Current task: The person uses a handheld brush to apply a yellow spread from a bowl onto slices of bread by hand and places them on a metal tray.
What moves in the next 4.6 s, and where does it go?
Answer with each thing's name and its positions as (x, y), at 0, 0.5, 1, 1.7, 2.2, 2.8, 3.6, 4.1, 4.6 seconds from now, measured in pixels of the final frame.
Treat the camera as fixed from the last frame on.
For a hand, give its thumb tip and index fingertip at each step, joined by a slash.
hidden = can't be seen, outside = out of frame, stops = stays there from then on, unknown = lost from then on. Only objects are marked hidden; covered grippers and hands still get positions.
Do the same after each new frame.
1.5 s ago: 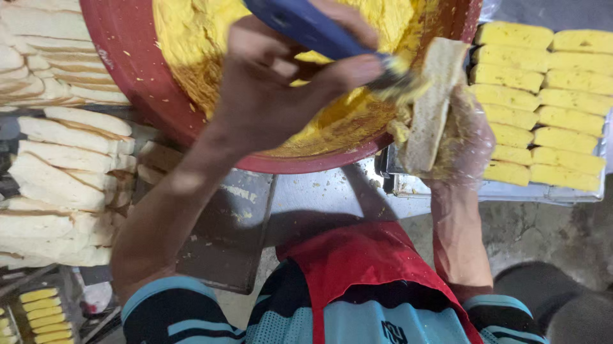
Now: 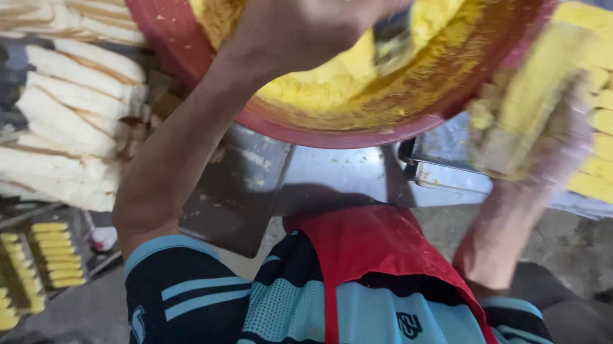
blue-handled brush: (391, 29) (328, 74) (446, 180) outside (367, 44) (333, 70) outside (388, 48) (330, 74)
long bread slice: (532, 100) (557, 141) (516, 74) (469, 84) (505, 99) (555, 114) (483, 101) (479, 92) (545, 144)
left hand: (378, 10)/(381, 9) (341, 77)/(335, 71) (474, 177)/(494, 159) (482, 17)/outside (359, 41)/(355, 31) (336, 50)/(334, 41) (525, 52)/(532, 33) unknown
right hand: (579, 99)/(536, 80) outside/(592, 97) (573, 48)/(536, 24) (509, 75)/(477, 57) (576, 90)/(535, 66) (607, 111)/(574, 85) (524, 94)/(497, 70) (527, 81)/(492, 69) outside/(586, 106)

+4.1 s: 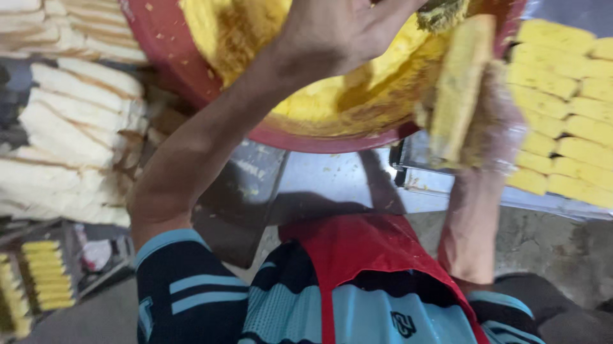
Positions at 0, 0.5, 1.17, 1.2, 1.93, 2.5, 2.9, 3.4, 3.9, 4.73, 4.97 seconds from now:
blue-handled brush: (369, 49) (317, 76) (544, 74) (551, 79) (510, 122) (489, 144) (474, 206) (355, 20) (231, 68) (252, 87) (254, 87)
long bread slice: (460, 88) (529, 137) (480, 125) (484, 125) (496, 101) (512, 101) (505, 106) (531, 116) (444, 17) (401, 8) (405, 6)
right hand: (504, 76)/(471, 66) (612, 114)/(565, 99) (583, 70)/(529, 49) (583, 70)/(524, 49) (490, 110)/(509, 57) (545, 101)/(521, 84) (544, 96)/(518, 74) (587, 98)/(568, 75) (400, 37)/(385, 19) (404, 25)/(410, 0) (411, 17)/(415, 1)

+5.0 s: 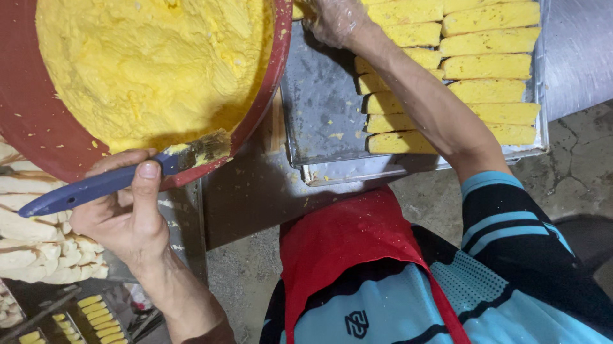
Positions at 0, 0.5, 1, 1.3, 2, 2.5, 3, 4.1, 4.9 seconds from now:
blue-handled brush: (125, 178) (126, 186) (111, 200) (123, 188) (152, 168) (168, 168) (167, 164) (65, 167) (215, 119)
bread slice with brown crust: (274, 124) (274, 124) (274, 124) hidden hidden hidden (427, 131) hidden (352, 114)
short bread slice with a hole: hidden hidden hidden hidden hidden hidden (408, 138) (379, 136) (379, 136)
short plain bread slice: hidden hidden hidden hidden hidden hidden (418, 130) (396, 107) (396, 107)
left hand: (149, 165)/(139, 162) (149, 174)/(137, 167) (138, 181)/(125, 176) (153, 176)/(141, 168) (185, 156)/(176, 147) (198, 159)/(189, 148) (193, 154)/(185, 147) (69, 159)/(80, 159) (223, 131)/(219, 124)
right hand: (309, 18)/(306, 2) (322, 11)/outside (356, 47)/(358, 40) (299, 145)/(288, 108) (346, 143)/(371, 83) (323, 128)/(318, 111) (430, 160)/(429, 117) (557, 65)/(512, 59) (421, 92)/(388, 89)

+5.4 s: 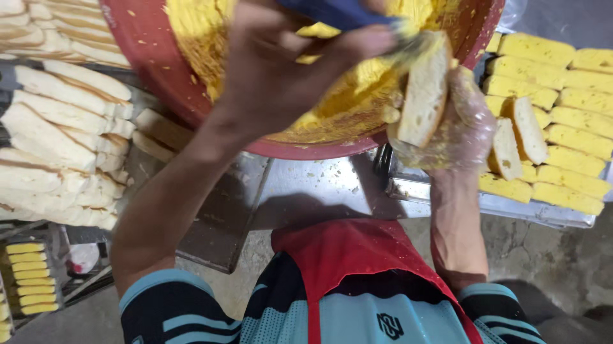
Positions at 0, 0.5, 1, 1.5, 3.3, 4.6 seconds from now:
blue-handled brush: (350, 17) (383, 75) (406, 115) (386, 26) (361, 64) (454, 13)
bread slice with brown crust: (424, 91) (415, 86) (440, 58) (446, 70) (486, 101) (449, 85)
right hand: (467, 75)/(432, 67) (457, 59)/(424, 46) (475, 42)/(445, 32) (495, 50)/(457, 48) (542, 90)/(517, 67) (499, 55)/(459, 40)

